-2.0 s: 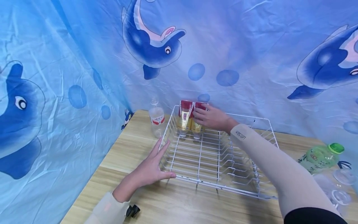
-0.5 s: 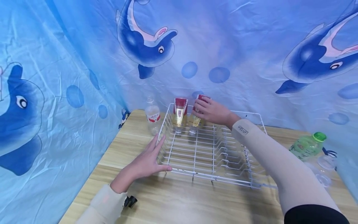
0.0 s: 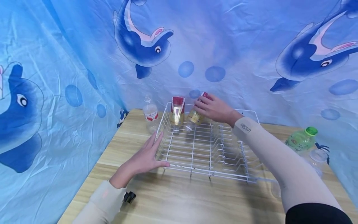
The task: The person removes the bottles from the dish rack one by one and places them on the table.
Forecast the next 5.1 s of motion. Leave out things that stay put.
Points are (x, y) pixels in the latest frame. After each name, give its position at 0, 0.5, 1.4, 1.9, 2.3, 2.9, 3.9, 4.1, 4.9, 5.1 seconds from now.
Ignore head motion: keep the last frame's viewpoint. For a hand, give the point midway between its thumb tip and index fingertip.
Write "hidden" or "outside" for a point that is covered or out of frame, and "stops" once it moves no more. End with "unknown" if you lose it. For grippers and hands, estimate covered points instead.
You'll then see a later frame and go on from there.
tea bottle with yellow and red label: (197, 112) (200, 111) (200, 111) (200, 109) (204, 109) (207, 110) (207, 108) (206, 108) (203, 108) (199, 110)
left hand: (163, 149) (162, 145) (178, 132) (190, 126) (202, 122) (201, 121) (202, 116) (202, 115) (199, 116) (195, 117)
right hand: (197, 109) (200, 109) (199, 113) (200, 113) (199, 115) (203, 117) (219, 118) (224, 126) (250, 152) (252, 153)

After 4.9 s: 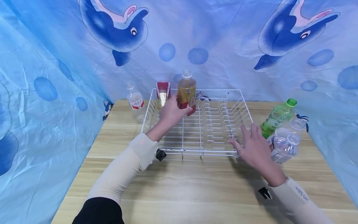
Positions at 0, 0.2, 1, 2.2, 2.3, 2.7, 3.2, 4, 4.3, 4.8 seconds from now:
tea bottle with yellow and red label: (187, 93) (183, 95) (161, 95) (135, 100) (135, 101) (134, 105) (134, 110) stops
left hand: (183, 101) (180, 103) (156, 105) (126, 110) (126, 111) (124, 114) (123, 120) stops

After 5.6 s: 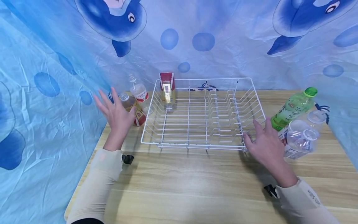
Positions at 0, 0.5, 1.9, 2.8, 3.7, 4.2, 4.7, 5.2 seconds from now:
left hand: (119, 96) (138, 87) (168, 81) (165, 85) (163, 86) (163, 86) (161, 86) (158, 86)

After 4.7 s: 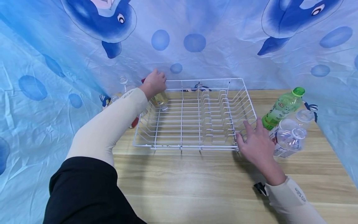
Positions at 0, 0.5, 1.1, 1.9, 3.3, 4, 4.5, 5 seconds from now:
tea bottle with yellow and red label: (159, 96) (158, 95) (159, 93) (166, 95) (176, 98) (183, 100) (190, 101) (193, 98)
left hand: (154, 87) (151, 87) (151, 85) (153, 90) (166, 103) (175, 106) (184, 107) (188, 105)
right hand: (240, 127) (240, 127) (239, 127) (239, 128) (225, 110) (212, 105) (205, 104) (198, 106)

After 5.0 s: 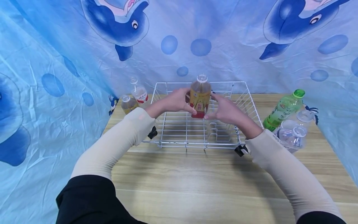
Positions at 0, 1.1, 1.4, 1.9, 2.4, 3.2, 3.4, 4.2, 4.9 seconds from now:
tea bottle with yellow and red label: (200, 98) (200, 97) (201, 98) (204, 102) (216, 101) (247, 102) (253, 105) (272, 111) (298, 120)
left hand: (195, 105) (196, 105) (197, 107) (188, 113) (170, 119) (163, 125) stops
right hand: (204, 105) (199, 106) (199, 108) (203, 110) (214, 111) (243, 110) (249, 114) (267, 121) (290, 131)

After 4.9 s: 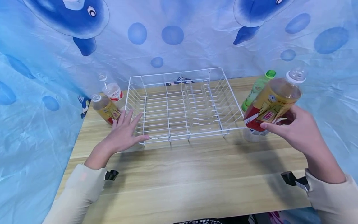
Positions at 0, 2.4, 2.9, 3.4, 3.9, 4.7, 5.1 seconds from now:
tea bottle with yellow and red label: (273, 103) hidden (301, 113) (289, 119) (283, 123) stops

